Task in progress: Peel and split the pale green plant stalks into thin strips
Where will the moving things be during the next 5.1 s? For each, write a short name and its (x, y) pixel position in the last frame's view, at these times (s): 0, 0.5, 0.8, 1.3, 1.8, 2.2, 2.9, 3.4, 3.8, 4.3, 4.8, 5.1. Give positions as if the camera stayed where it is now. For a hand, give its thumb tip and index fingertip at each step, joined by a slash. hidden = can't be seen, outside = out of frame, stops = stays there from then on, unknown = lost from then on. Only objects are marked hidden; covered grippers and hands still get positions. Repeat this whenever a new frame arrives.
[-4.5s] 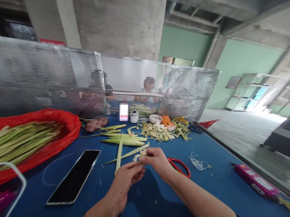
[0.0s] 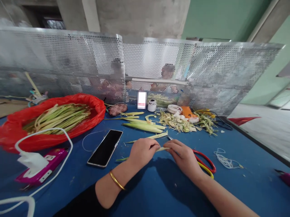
pale green husk leaf: (159, 149) (163, 152) (165, 151) (164, 150) (163, 150) (156, 141) (144, 139) (150, 151) (149, 154) (144, 152) (139, 153) (140, 154)
scissors with red and yellow handles: (201, 162) (201, 162) (201, 162) (201, 162) (201, 162) (189, 154) (190, 146) (181, 155) (180, 155) (179, 154) (169, 164) (172, 165)
left hand: (160, 145)/(160, 149) (166, 156)/(166, 153) (163, 150)/(164, 156) (166, 153)/(163, 155) (165, 151)/(163, 158) (159, 142)/(158, 149) (151, 131)/(150, 137) (159, 140)/(159, 146) (160, 141)/(160, 147) (151, 135)/(154, 140) (145, 134)/(148, 136) (147, 136)/(150, 137)
right hand: (168, 147)/(162, 149) (167, 146)/(166, 146) (168, 145)/(168, 143) (169, 146)/(169, 144) (170, 143)/(168, 145) (196, 157)/(189, 149) (186, 152)/(180, 142) (175, 163)/(175, 158) (173, 158)/(174, 160) (175, 158)/(173, 151) (171, 149)/(168, 149) (156, 139)/(156, 141)

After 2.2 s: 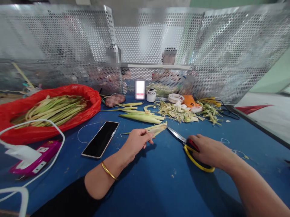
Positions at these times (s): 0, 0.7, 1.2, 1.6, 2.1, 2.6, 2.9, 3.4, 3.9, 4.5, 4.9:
pale green husk leaf: (152, 131) (139, 130) (144, 142) (144, 145) (138, 144) (133, 145) (134, 145) (138, 150) (154, 145) (156, 134) (159, 132)
scissors with red and yellow handles: (188, 145) (189, 137) (178, 146) (177, 147) (176, 145) (165, 156) (168, 156) stops
left hand: (154, 133)/(153, 140) (146, 122)/(145, 128) (155, 131)/(155, 137) (156, 132)/(156, 138) (147, 125)/(150, 131) (140, 125)/(143, 126) (142, 126)/(145, 128) (153, 133)/(151, 135) (157, 147)/(156, 149) (148, 132)/(147, 137) (142, 120)/(140, 123)
right hand: (195, 148)/(188, 139) (184, 143)/(178, 132) (171, 155)/(172, 149) (169, 150)/(171, 151) (173, 149)/(170, 142) (168, 140)/(166, 140) (153, 130)/(153, 132) (184, 112)/(184, 108) (158, 146)/(158, 149) (169, 134)/(169, 135) (171, 134)/(176, 142)

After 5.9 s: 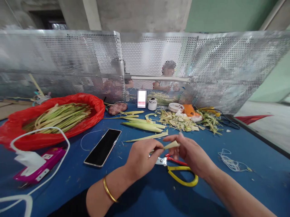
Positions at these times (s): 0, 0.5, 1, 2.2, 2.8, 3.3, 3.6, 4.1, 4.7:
pale green husk leaf: (170, 145) (172, 173) (163, 173) (161, 177) (161, 175) (163, 175) (163, 173) (160, 171) (160, 169)
left hand: (162, 149)/(164, 151) (169, 152)/(167, 151) (165, 152)/(160, 150) (163, 150)/(163, 156) (163, 147)/(161, 153) (163, 146)/(161, 153) (162, 145)/(161, 152) (159, 143)/(158, 149) (160, 145)/(161, 149)
right hand: (175, 135)/(165, 142) (166, 146)/(169, 152) (163, 148)/(167, 152) (161, 149)/(164, 153) (160, 151)/(164, 153) (161, 150)/(165, 153) (161, 150)/(165, 153) (160, 151)/(163, 154) (162, 147)/(165, 152)

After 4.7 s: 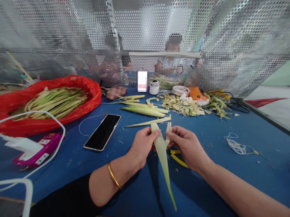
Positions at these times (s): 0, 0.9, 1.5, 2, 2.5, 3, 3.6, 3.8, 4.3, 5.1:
pale green husk leaf: (162, 154) (165, 149) (165, 145) (163, 141) (164, 139) (163, 136) (160, 133) (159, 133) (165, 141) (166, 141)
thin curled husk strip: (169, 128) (169, 128) (168, 129) (166, 131) (172, 126) (169, 126) (167, 128) (175, 123) (182, 117) (182, 117)
left hand: (163, 130)/(162, 134) (164, 130)/(163, 135) (165, 131)/(164, 134) (164, 128)/(163, 131) (164, 131)/(163, 133) (167, 133)/(165, 132) (162, 130)/(161, 130) (161, 130)/(159, 131) (170, 140)/(168, 142) (171, 140)/(168, 143)
right hand: (165, 132)/(168, 137) (165, 132)/(167, 135) (165, 133)/(169, 137) (163, 136)/(164, 137) (166, 132)/(168, 133) (166, 132)/(168, 136) (167, 132)/(169, 133) (172, 127)/(174, 128) (182, 121)/(181, 122) (166, 136)/(169, 138)

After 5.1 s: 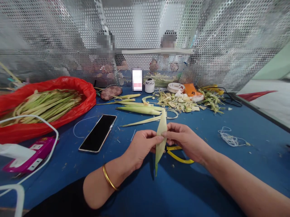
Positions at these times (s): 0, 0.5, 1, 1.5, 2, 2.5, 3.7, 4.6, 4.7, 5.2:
pale green husk leaf: (161, 139) (160, 136) (160, 140) (161, 142) (161, 142) (161, 143) (161, 153) (161, 160) (161, 159) (158, 159)
left hand: (166, 137)/(163, 140) (163, 132)/(160, 135) (164, 130)/(161, 135) (163, 131)/(164, 135) (162, 132)/(163, 135) (166, 134)/(162, 138) (167, 133)/(165, 138) (164, 129)/(162, 137) (165, 130)/(163, 138) (166, 132)/(163, 139)

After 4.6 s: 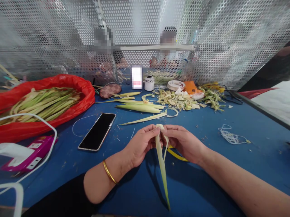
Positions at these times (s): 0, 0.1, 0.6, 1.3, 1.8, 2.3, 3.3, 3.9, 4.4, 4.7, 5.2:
pale green husk leaf: (161, 158) (161, 158) (157, 158) (155, 146) (159, 144) (161, 139) (159, 137) stops
left hand: (164, 127)/(162, 135) (164, 128)/(163, 136) (166, 130)/(162, 138) (155, 120)/(153, 129) (162, 127)/(159, 131) (165, 129)/(161, 130) (160, 128)/(160, 130) (163, 129)/(160, 131) (163, 127)/(159, 129) (163, 127)/(160, 131) (163, 127)/(161, 131)
right hand: (160, 130)/(162, 139) (161, 127)/(163, 137) (162, 128)/(165, 134) (152, 144)/(158, 145) (159, 138)/(161, 139) (158, 134)/(163, 136) (159, 132)/(163, 134) (160, 131)/(162, 134) (159, 131)/(161, 134) (159, 134)/(162, 135) (159, 132)/(163, 135)

